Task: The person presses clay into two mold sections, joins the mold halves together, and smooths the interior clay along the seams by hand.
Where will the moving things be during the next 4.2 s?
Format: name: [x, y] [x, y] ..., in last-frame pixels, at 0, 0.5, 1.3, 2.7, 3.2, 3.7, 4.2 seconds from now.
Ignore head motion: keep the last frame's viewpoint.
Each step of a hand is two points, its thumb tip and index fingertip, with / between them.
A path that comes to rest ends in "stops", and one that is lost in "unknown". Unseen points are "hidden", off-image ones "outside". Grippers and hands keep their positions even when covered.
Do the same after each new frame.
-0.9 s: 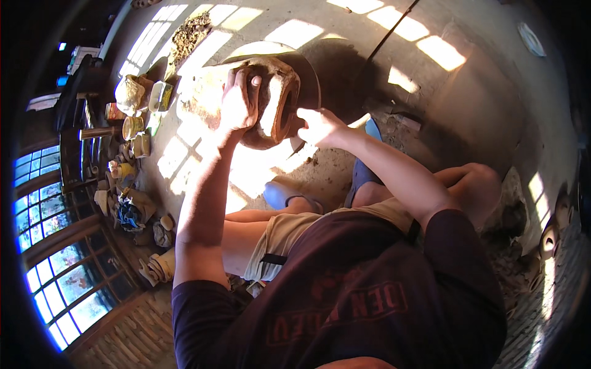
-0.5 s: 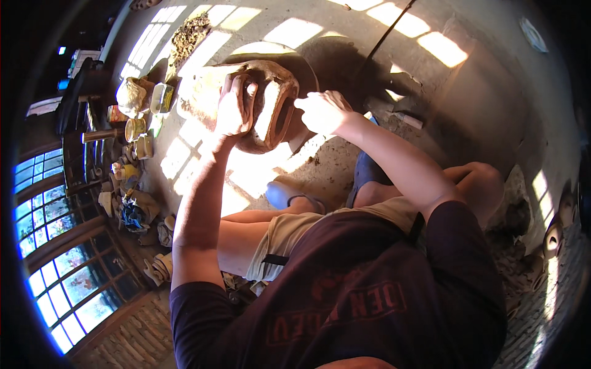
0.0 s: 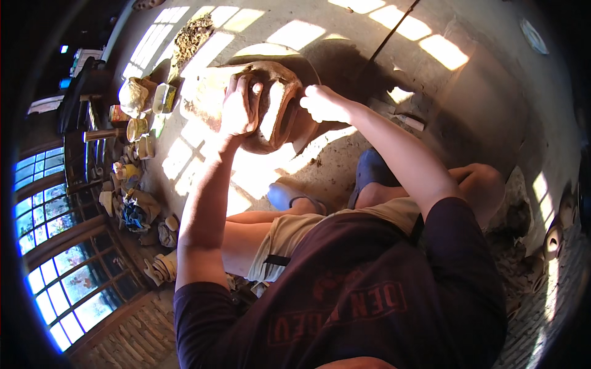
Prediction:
clay-stained plaster mold: [243, 104] [237, 104] [255, 91] [231, 104] [217, 119] stops
lump of brown clay: hidden hidden hidden [525, 265] [556, 182] [506, 150] [342, 103]
left hand: [260, 84]/[256, 75] [257, 78]/[251, 73] [281, 71]/[270, 52] [219, 118]/[218, 103] [225, 89]/[238, 69] [283, 110]/[274, 84] [241, 144]/[276, 96]
right hand: [304, 96]/[308, 106] [293, 157]/[290, 146] [518, 205]/[518, 204] [519, 273]/[521, 276] [555, 167]/[558, 161] [265, 215]/[253, 106] [310, 96]/[317, 104]

